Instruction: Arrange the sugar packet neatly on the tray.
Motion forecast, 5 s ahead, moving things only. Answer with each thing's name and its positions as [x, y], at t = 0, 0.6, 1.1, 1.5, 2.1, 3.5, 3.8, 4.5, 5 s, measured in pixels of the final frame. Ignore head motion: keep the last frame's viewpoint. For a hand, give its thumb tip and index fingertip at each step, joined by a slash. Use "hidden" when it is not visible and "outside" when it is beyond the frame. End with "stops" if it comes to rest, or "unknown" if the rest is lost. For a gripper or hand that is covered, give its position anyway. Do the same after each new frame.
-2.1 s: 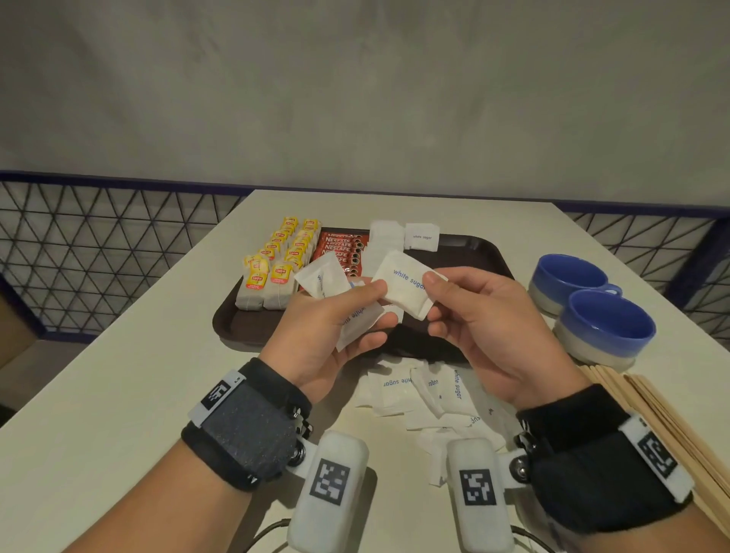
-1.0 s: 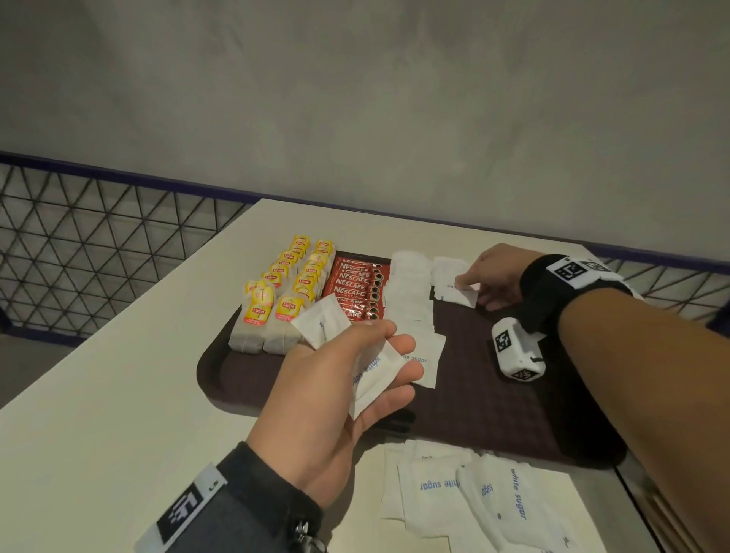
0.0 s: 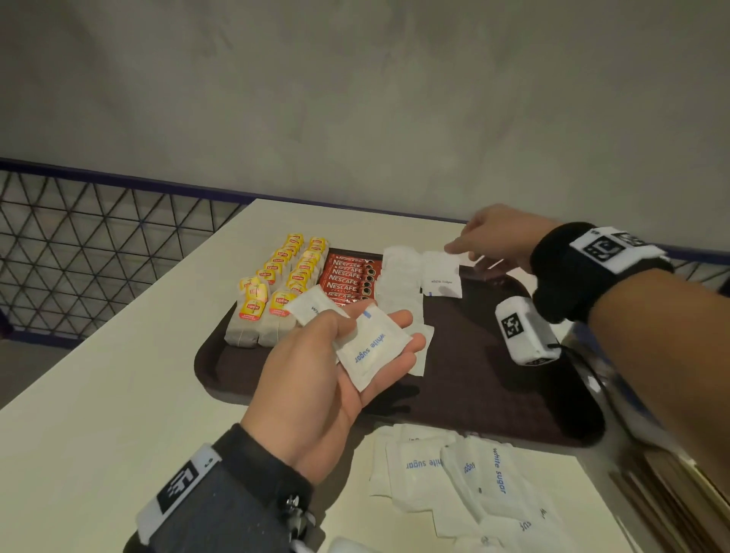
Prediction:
white sugar packet: [372, 347] [419, 359] [497, 371] [489, 376] [473, 363] [460, 362] [461, 365] [459, 254] [450, 293]
white sugar packet: [315, 308] [358, 335] [392, 350] [401, 376] [420, 363] hidden hidden hidden hidden
left hand: [358, 319]/[380, 298] [362, 315]/[425, 314] [411, 341]/[443, 332] [400, 302]/[453, 362] [420, 357]/[423, 332] [422, 355]/[434, 328] [423, 356]/[432, 327] [386, 325]/[396, 308] [386, 322]/[398, 314]
right hand: [446, 249]/[462, 249] [442, 336]/[431, 335] [471, 348]/[451, 335] [468, 352]/[451, 333] [468, 360]/[455, 336] [473, 343]/[454, 346] [473, 344]/[456, 351] [468, 260]/[473, 246] [438, 294]/[461, 294]

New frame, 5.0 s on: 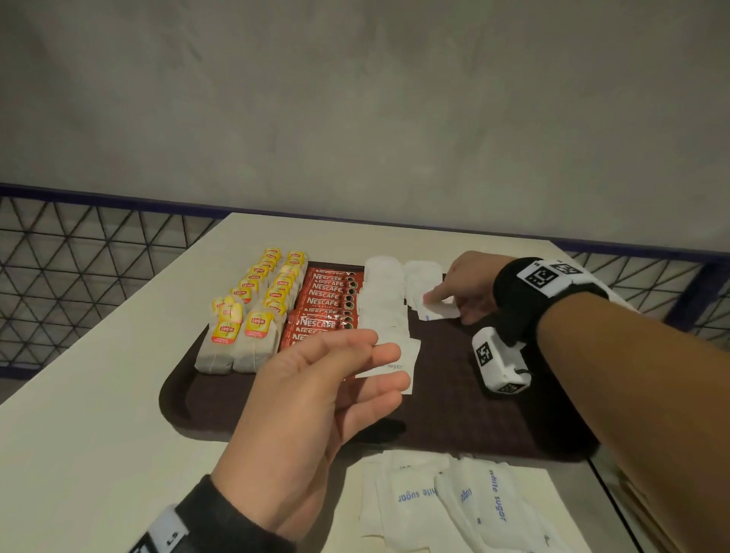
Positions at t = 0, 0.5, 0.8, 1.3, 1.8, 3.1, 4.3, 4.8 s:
bunch of white sugar packets: [462, 502] [462, 502] [462, 502] [462, 502] [462, 502] [441, 471] [424, 413] [418, 410]
left hand: [369, 342]/[381, 331] [376, 345]/[385, 335] [377, 349]/[386, 336] [377, 347]/[384, 339] [366, 338]/[378, 331] [363, 326]/[371, 319] [453, 421]/[484, 406] [448, 423]/[456, 381]
right hand: [422, 305]/[445, 303] [420, 309]/[440, 301] [419, 298]/[436, 288] [420, 306]/[439, 306] [417, 302]/[441, 300] [457, 481]/[421, 470] [439, 417]/[407, 365] [452, 392]/[462, 325]

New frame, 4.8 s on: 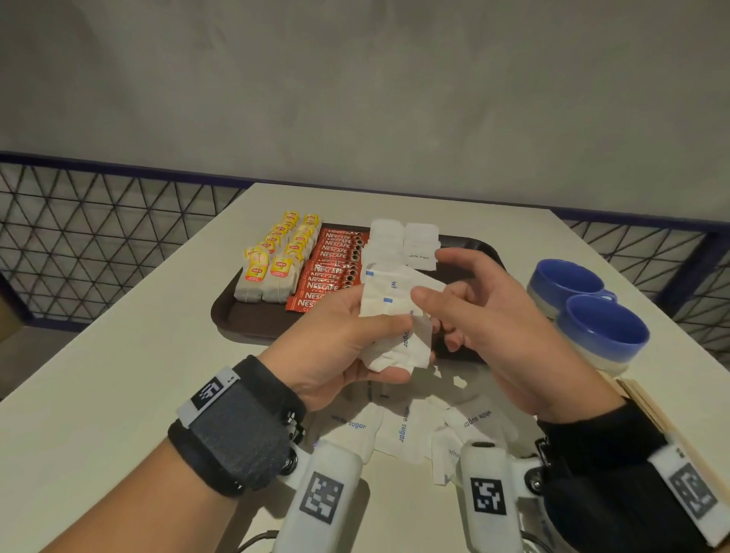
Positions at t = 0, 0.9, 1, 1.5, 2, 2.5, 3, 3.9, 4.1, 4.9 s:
bunch of white sugar packets: [396, 316] [391, 313] [390, 312] [380, 317] [382, 316] [382, 315] [370, 299] [344, 283] stops
white sugar packet: hidden [428, 304] [433, 298] [421, 304] [425, 306] [419, 300] [440, 273] [427, 269] stops
left hand: [413, 318]/[423, 295] [384, 289]/[413, 288] [390, 293]/[412, 289] [401, 285]/[409, 282] [405, 297]/[407, 281] [403, 291]/[404, 281] [384, 278]/[391, 269] [342, 276]/[347, 249] [344, 278]/[352, 252] [342, 279]/[347, 255]
right hand: [415, 295]/[430, 255] [435, 291]/[432, 295] [443, 284]/[439, 285] [427, 292]/[421, 302] [425, 295]/[425, 307] [422, 303]/[419, 307] [446, 278]/[437, 278] [440, 275]/[437, 268] [420, 276]/[435, 272] [419, 273]/[440, 268]

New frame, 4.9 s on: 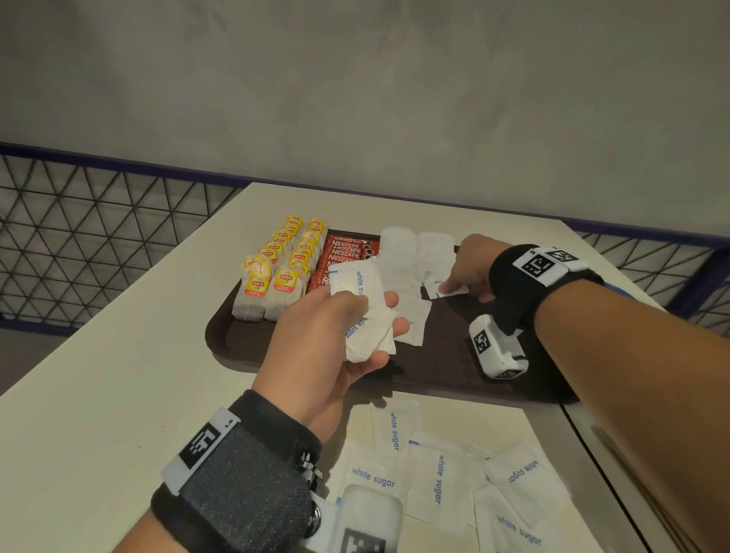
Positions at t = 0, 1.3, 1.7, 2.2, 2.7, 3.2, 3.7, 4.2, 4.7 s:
bunch of white sugar packets: [364, 308] [411, 335] [395, 349] [414, 363] [407, 365] [403, 365] [399, 362] [387, 332] [374, 322]
white sugar packet: hidden [519, 297] [481, 332] [504, 323] [505, 340] [482, 330] [475, 326] [514, 234] [450, 290]
left hand: [364, 301]/[369, 272] [408, 343]/[416, 290] [418, 313]/[416, 293] [421, 319]/[449, 309] [435, 311]/[447, 314] [432, 317]/[442, 319] [431, 314]/[422, 316] [381, 327]/[385, 285] [375, 326]/[376, 275]
right hand: [437, 289]/[459, 283] [482, 288]/[467, 280] [445, 326]/[433, 315] [456, 311]/[440, 304] [458, 321]/[442, 311] [451, 331]/[445, 313] [454, 323]/[448, 313] [498, 240]/[494, 240] [466, 292]/[459, 286]

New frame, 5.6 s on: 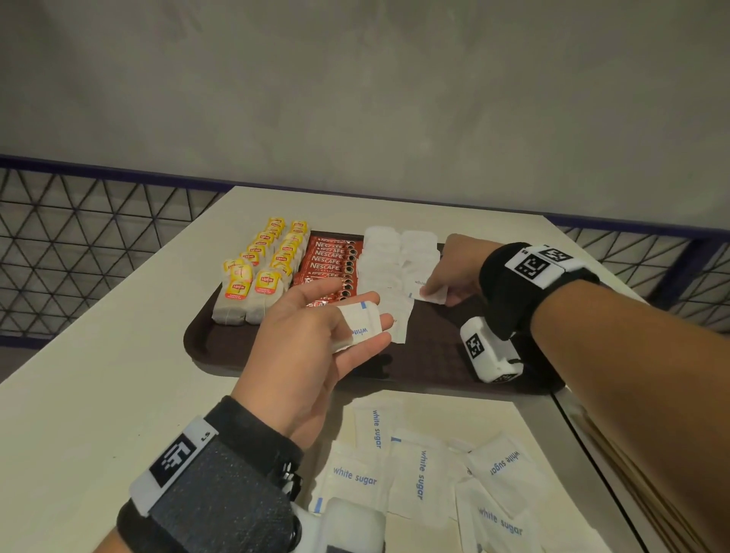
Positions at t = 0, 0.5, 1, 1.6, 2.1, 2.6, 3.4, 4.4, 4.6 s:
bunch of white sugar packets: [356, 324] [356, 323] [356, 314] [372, 293] [372, 278] [386, 297] [433, 301] [438, 303] [439, 304]
left hand: [346, 323]/[351, 274] [349, 329]/[347, 275] [366, 315]/[341, 253] [378, 289]/[377, 267] [376, 284]/[383, 272] [383, 291]/[380, 290] [346, 296]/[349, 276] [360, 270]/[369, 256] [430, 308]/[431, 314]
right hand: [424, 293]/[432, 284] [428, 295]/[439, 285] [457, 290]/[450, 278] [396, 287]/[392, 283] [409, 288]/[405, 282] [389, 267]/[390, 275] [460, 290]/[455, 294] [420, 334]/[427, 330] [472, 488]/[459, 429]

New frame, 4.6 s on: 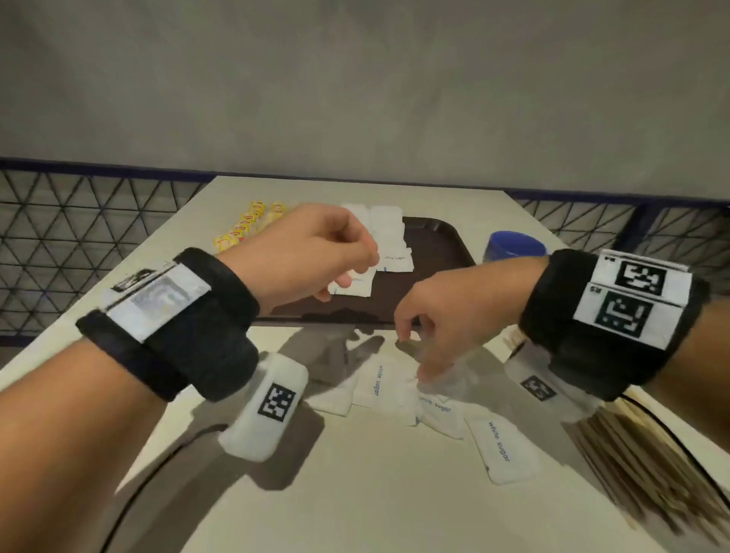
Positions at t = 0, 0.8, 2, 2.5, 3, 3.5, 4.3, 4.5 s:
bunch of white sugar packets: [394, 388] [383, 375] [407, 369] [502, 427] [472, 416] [376, 307] [346, 286] [340, 279]
white sugar packet: hidden hidden hidden hidden hidden hidden [390, 272] [393, 251]
left hand: [373, 250]/[374, 255] [363, 365]/[361, 328] [410, 395]/[415, 318] [429, 346]/[397, 353] [381, 330]/[383, 317] [378, 256]/[400, 281] [356, 275]/[361, 261] [353, 270]/[355, 259]
right hand: [411, 381]/[407, 349] [421, 412]/[407, 372] [409, 416]/[405, 373] [517, 477]/[479, 403] [486, 470]/[472, 408] [372, 298]/[386, 269] [396, 282]/[376, 254] [398, 261]/[393, 242]

